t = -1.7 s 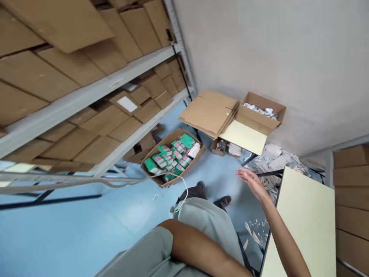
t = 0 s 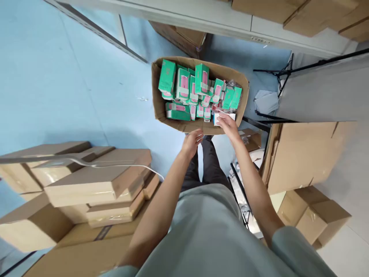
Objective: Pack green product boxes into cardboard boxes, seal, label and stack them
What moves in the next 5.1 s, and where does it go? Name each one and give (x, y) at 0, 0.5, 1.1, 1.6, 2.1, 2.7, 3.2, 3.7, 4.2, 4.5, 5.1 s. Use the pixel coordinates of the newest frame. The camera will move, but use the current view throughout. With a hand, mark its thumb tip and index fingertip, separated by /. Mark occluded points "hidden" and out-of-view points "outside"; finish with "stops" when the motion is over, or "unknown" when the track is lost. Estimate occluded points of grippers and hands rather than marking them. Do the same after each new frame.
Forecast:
green and pink product box: (207, 99) (207, 99) (204, 103) (200, 120) (200, 133) (256, 205) outside outside outside outside outside
left hand: (199, 130)/(200, 130) (191, 112)/(194, 112) (196, 106)/(199, 106) (190, 124)/(195, 124) (183, 130)/(187, 133) (223, 183)/(234, 174) outside outside outside outside outside
right hand: (216, 115)/(216, 115) (207, 102)/(209, 101) (205, 97)/(207, 90) (203, 117)/(205, 110) (209, 137)/(214, 128) (262, 235)/(269, 214) outside outside outside outside outside

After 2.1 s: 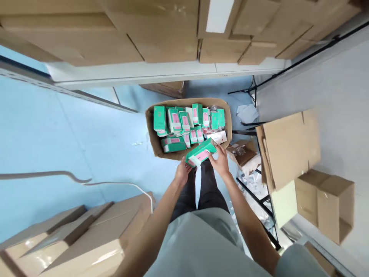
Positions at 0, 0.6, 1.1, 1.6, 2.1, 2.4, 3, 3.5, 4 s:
green and pink product box: (201, 153) (266, 192) outside outside outside outside outside outside outside
left hand: (185, 155)/(189, 157) (233, 177)/(239, 171) outside outside outside outside outside outside outside
right hand: (209, 153)/(212, 145) (283, 218)/(281, 199) outside outside outside outside outside outside outside

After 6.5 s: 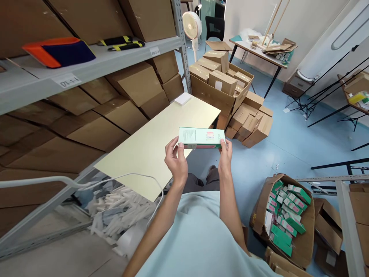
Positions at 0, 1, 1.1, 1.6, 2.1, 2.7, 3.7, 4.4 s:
green and pink product box: (201, 138) (189, 121) (184, 119) (156, 115) (146, 125) (143, 125) (142, 126) (129, 127)
left hand: (180, 143)/(179, 138) (170, 124)/(170, 123) (162, 124)/(163, 122) (143, 131)/(138, 136) (157, 142)/(149, 152) (148, 141)/(145, 148) (151, 143)/(157, 145) (117, 151)/(132, 145)
right hand: (221, 139)/(222, 140) (205, 123)/(210, 124) (201, 119)/(205, 120) (167, 96)/(169, 102) (143, 101)/(142, 104) (125, 101)/(136, 107) (111, 104)/(124, 113) (126, 125)/(116, 119)

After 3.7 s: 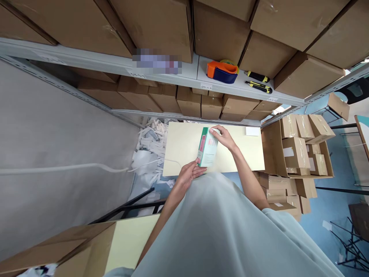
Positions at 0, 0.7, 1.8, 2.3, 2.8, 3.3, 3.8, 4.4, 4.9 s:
green and pink product box: (208, 147) (202, 147) (195, 152) (187, 144) (178, 143) (176, 137) stops
left hand: (200, 159)/(201, 162) (183, 144)/(192, 148) (166, 136)/(178, 142) (167, 156)/(177, 156) (169, 149)/(174, 152) (142, 165)/(144, 163) (118, 274)/(114, 270) outside outside
right hand: (209, 129)/(210, 131) (198, 161)/(199, 153) (200, 173)/(199, 170) (188, 136)/(188, 132) unknown

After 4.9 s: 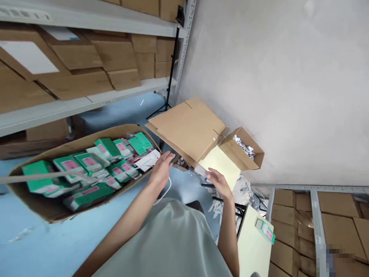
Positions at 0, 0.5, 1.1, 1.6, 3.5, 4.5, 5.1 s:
foldable brown cardboard carton: (189, 127) (191, 130) (191, 128) (194, 116) outside outside outside
left hand: (173, 156)/(171, 152) (176, 143)/(178, 145) (183, 142)/(185, 143) (198, 125)/(195, 126) (296, 253)/(289, 256) (306, 252)/(299, 257) (315, 268)/(305, 270)
right hand: (207, 177)/(206, 171) (197, 157)/(198, 158) (198, 155)/(198, 158) (211, 141)/(212, 145) outside outside outside

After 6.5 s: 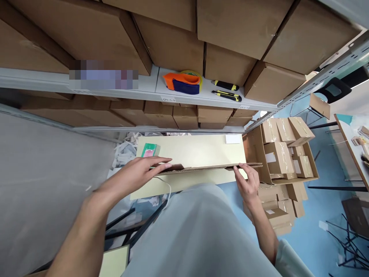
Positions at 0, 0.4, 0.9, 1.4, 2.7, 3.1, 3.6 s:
foldable brown cardboard carton: (199, 168) (205, 163) (190, 164) (191, 158) (191, 165) (193, 164) (192, 167)
left hand: (171, 163)/(173, 162) (173, 163)/(176, 162) (163, 143)/(156, 155) (150, 147)/(154, 144) (151, 178)/(155, 171) (168, 174)/(169, 164) (177, 165)/(161, 150)
right hand: (238, 172)/(232, 169) (237, 168)/(231, 167) (236, 183)/(232, 190) (247, 165)/(237, 168) (223, 171)/(223, 164) (213, 172)/(215, 169) (221, 159)/(235, 147)

